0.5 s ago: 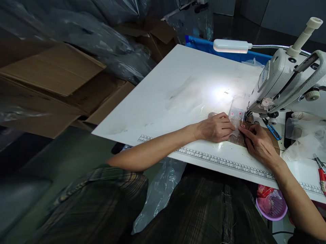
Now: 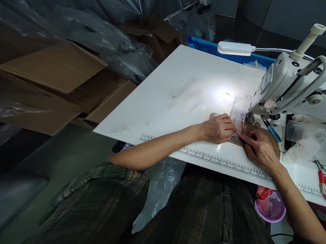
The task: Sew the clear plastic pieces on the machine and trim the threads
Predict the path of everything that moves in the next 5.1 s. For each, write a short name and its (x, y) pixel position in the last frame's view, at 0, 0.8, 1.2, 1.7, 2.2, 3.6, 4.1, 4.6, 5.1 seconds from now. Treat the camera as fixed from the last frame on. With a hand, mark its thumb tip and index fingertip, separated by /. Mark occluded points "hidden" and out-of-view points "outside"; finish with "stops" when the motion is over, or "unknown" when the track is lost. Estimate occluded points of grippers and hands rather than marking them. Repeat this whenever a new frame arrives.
clear plastic piece: (237, 127) (236, 128) (237, 127) (241, 122) (241, 121) (241, 121) (241, 119) (241, 117) (241, 115)
left hand: (234, 135)/(232, 136) (234, 136)/(234, 127) (237, 137)/(239, 123) (238, 129)/(238, 124) (240, 126)/(244, 119) (235, 134)/(238, 135) (235, 134)/(237, 134) (235, 135)/(238, 132) (237, 134)/(239, 127)
right hand: (246, 142)/(237, 134) (246, 142)/(236, 134) (246, 142)/(236, 134) (247, 138)/(239, 130) (248, 136)/(241, 128) (250, 135)/(240, 127) (249, 135)/(241, 127) (249, 134)/(242, 124) (249, 132)/(243, 123)

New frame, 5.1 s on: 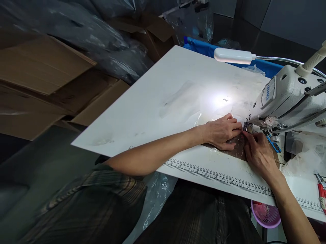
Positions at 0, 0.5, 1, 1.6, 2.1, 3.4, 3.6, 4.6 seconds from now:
clear plastic piece: (239, 123) (241, 120) (242, 118) (237, 115) hidden hidden hidden hidden
clear plastic piece: hidden hidden hidden hidden hidden (235, 142) (238, 147) (271, 155)
left hand: (235, 144)/(237, 136) (237, 143)/(239, 130) (238, 139)/(240, 129) (237, 114)/(241, 108) (213, 94)/(217, 91) (227, 162)/(225, 164) (227, 150)/(228, 150) (204, 127)/(206, 127)
right hand: (248, 142)/(242, 132) (254, 139)/(248, 134) (265, 148)/(263, 139) (258, 157)/(255, 149) (257, 159)/(255, 151) (258, 158)/(255, 150) (261, 157)/(256, 151) (287, 158)/(281, 159)

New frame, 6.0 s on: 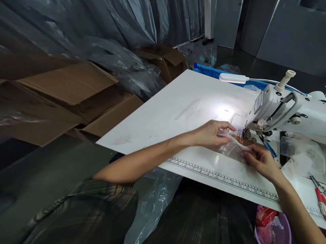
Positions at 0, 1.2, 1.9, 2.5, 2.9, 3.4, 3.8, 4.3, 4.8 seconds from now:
clear plastic piece: (233, 144) (242, 146) (237, 148) (237, 149) (236, 148) (236, 147) (236, 144) stops
left hand: (231, 140)/(235, 133) (237, 147)/(239, 146) (238, 147)/(236, 148) (237, 145)/(235, 148) (237, 146)/(235, 149) (236, 146)/(235, 149) (237, 146)/(232, 149) (237, 138)/(236, 139) (237, 141)/(238, 138)
right hand: (241, 152)/(241, 153) (249, 145)/(244, 145) (244, 147)/(238, 140) (248, 147)/(239, 140) (245, 147)/(238, 140) (255, 145)/(248, 141) (247, 151)/(238, 146) stops

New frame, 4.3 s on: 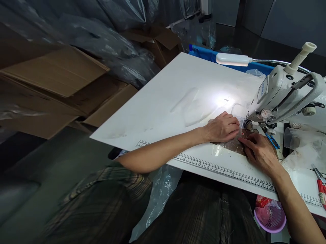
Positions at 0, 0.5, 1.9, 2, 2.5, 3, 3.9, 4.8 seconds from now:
clear plastic piece: (236, 134) (237, 135) (240, 130) (240, 130) (239, 127) (239, 127) (240, 121) (241, 117)
left hand: (238, 130)/(237, 131) (237, 133)/(239, 129) (239, 133)/(241, 130) (239, 133)/(241, 129) (238, 137)/(237, 138) (237, 139)/(236, 141) (237, 140)/(236, 135) (239, 140)/(239, 128)
right hand: (245, 144)/(237, 139) (246, 144)/(238, 138) (246, 142)/(239, 135) (247, 142)/(240, 135) (247, 142)/(240, 134) (247, 142)/(240, 135) (246, 139)/(242, 131) (259, 127)/(253, 134)

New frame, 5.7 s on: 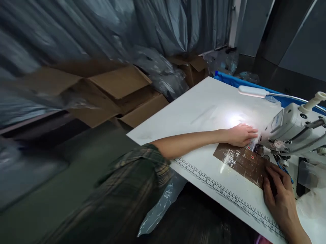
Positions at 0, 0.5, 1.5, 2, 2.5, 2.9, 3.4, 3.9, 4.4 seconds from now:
clear plastic piece: hidden hidden (234, 146) (238, 160) (239, 156) (240, 159) (241, 159) (240, 154) (246, 156)
left hand: (250, 139)/(257, 139) (245, 121)/(251, 120) (241, 150)/(241, 141) (243, 144)/(241, 142) (230, 136)/(234, 131) (245, 159)/(249, 160) (246, 155)/(245, 157) (249, 141)/(243, 140) (241, 162)/(238, 164)
right hand: (265, 178)/(264, 165) (264, 179)/(262, 170) (253, 180)/(255, 159) (246, 171)/(239, 161) (258, 163)/(257, 155) (264, 163)/(260, 158) (246, 162)/(245, 161) (247, 158)/(250, 159) (253, 160)/(247, 152)

